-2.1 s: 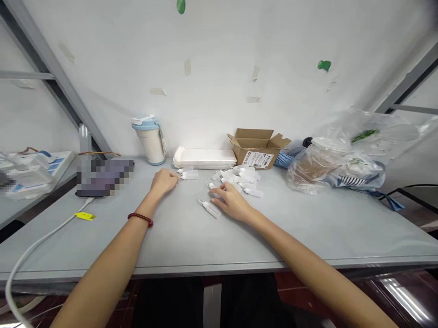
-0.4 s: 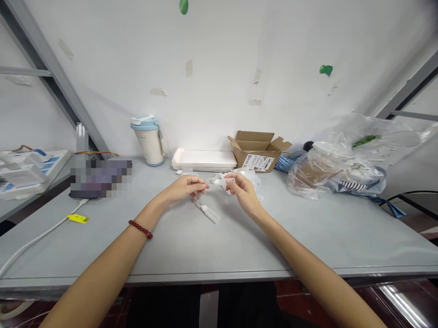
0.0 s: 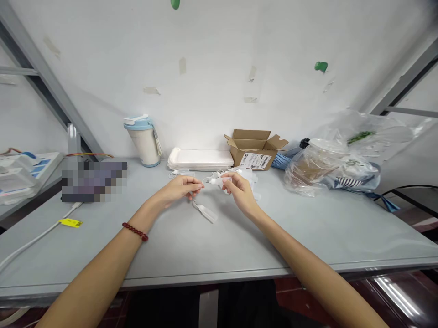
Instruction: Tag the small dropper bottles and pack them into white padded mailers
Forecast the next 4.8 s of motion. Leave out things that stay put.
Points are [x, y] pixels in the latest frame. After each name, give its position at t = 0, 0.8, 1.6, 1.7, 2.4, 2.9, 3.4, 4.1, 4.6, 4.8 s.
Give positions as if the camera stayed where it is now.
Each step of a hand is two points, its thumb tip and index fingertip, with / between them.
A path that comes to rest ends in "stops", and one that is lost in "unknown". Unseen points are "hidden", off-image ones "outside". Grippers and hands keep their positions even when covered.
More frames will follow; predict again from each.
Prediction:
small translucent dropper bottle with white cap: [218, 181] [216, 184] [214, 188] [213, 186] [213, 185] [189, 179] hidden hidden hidden hidden
small translucent dropper bottle with white cap: [207, 213] [207, 213] [207, 213] [207, 213] [207, 213] [207, 213] [209, 204] [219, 185] [217, 188] [218, 189]
left hand: [204, 186]/[204, 190] [205, 185]/[202, 189] [207, 188]/[205, 192] [206, 186]/[203, 191] [200, 178]/[200, 186] [184, 178]/[178, 182] unknown
right hand: [225, 179]/[222, 179] [221, 184]/[216, 182] [220, 189]/[214, 187] [219, 188]/[214, 186] [218, 187]/[213, 187] [206, 202]/[208, 196] [208, 206]/[207, 202] [218, 185]/[216, 189] [218, 185]/[221, 196] [218, 185]/[222, 197]

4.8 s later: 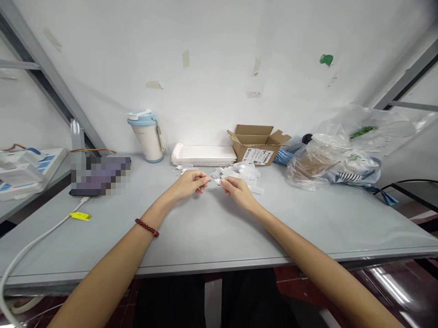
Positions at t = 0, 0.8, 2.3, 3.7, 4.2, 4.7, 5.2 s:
small translucent dropper bottle with white cap: [222, 183] [220, 184] [221, 187] [220, 188] [217, 188] [190, 172] [191, 173]
left hand: [213, 178]/[208, 184] [214, 179]/[210, 185] [215, 184]/[211, 189] [215, 185]/[209, 191] [211, 182]/[207, 188] [180, 165]/[180, 167] [182, 166]/[182, 160]
right hand: [222, 179]/[226, 191] [221, 180]/[226, 192] [221, 184]/[223, 196] [219, 183]/[218, 195] [219, 183]/[221, 195] [224, 182]/[222, 174] [222, 185]/[222, 180]

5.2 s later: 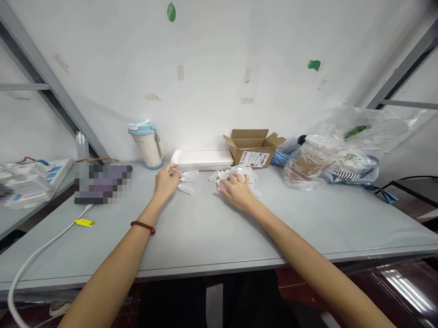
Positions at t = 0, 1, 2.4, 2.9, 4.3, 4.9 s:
small translucent dropper bottle with white cap: [224, 183] [224, 175] [223, 176] [220, 180] [215, 184] [218, 187]
left hand: [180, 171]/[180, 166] [206, 179]/[208, 176] [211, 178]/[210, 184] [213, 181]/[209, 190] [206, 179]/[203, 188] [209, 186]/[205, 193]
right hand: [219, 189]/[220, 183] [228, 173]/[227, 173] [228, 171]/[226, 176] [226, 174]/[226, 181] [219, 188]/[220, 186] [223, 190]/[221, 190]

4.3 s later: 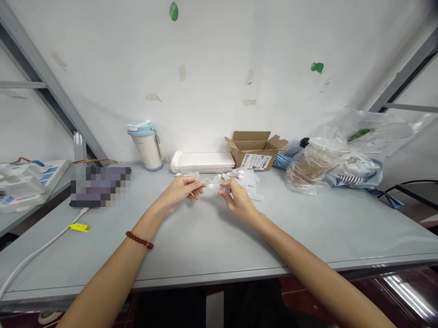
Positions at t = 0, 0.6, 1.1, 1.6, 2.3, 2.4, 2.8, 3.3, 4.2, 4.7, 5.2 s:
small translucent dropper bottle with white cap: [216, 187] [219, 191] [194, 176] [189, 181] hidden hidden hidden hidden hidden hidden hidden
left hand: [208, 182]/[205, 191] [211, 189]/[207, 196] [186, 176]/[183, 182] [180, 181]/[177, 185] [194, 193]/[192, 195] [195, 190]/[196, 189] [207, 188]/[206, 189] [209, 183]/[207, 188] [209, 182]/[208, 186] [208, 182]/[208, 186] [211, 187]/[207, 193]
right hand: [221, 191]/[221, 189] [225, 193]/[223, 193] [218, 192]/[221, 183] [218, 197]/[218, 192] [225, 185]/[222, 182] [226, 183]/[223, 180] [223, 185]/[223, 181] [222, 185]/[219, 182] [222, 187]/[218, 184] stops

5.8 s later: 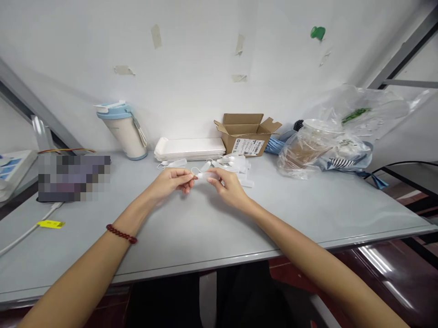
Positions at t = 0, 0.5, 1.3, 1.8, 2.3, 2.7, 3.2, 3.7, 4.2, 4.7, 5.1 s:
small translucent dropper bottle with white cap: [206, 176] [205, 176] [181, 161] stops
left hand: [196, 176]/[194, 184] [196, 176]/[192, 182] [172, 162]/[169, 167] [160, 158]/[162, 155] [185, 176]/[183, 181] [189, 182]/[183, 190] [192, 176]/[191, 182] [189, 166]/[192, 171] [192, 168]/[193, 176] [190, 167]/[191, 172] [190, 167]/[191, 172]
right hand: [208, 178]/[204, 174] [207, 179]/[203, 177] [202, 184]/[199, 171] [194, 181]/[198, 168] [196, 177]/[202, 174] [199, 180]/[201, 176] [213, 164]/[208, 164] [213, 158]/[211, 165] [210, 160]/[213, 170] stops

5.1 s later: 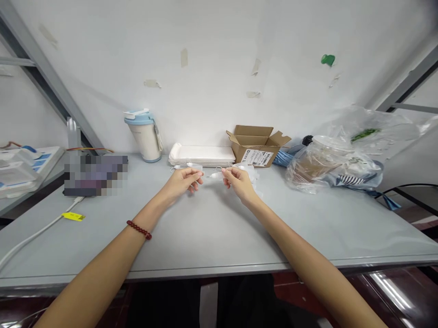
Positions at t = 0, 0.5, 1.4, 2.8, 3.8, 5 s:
small translucent dropper bottle with white cap: [219, 176] [218, 177] [217, 175] [215, 177] [194, 164] hidden
left hand: [204, 173]/[203, 178] [205, 175]/[205, 178] [207, 178]/[205, 181] [209, 183]/[206, 186] [178, 163]/[181, 164] [198, 174]/[200, 171]
right hand: [222, 168]/[224, 179] [221, 169]/[222, 178] [221, 169]/[222, 179] [218, 172]/[219, 180] [230, 176]/[228, 172] [227, 168]/[226, 166]

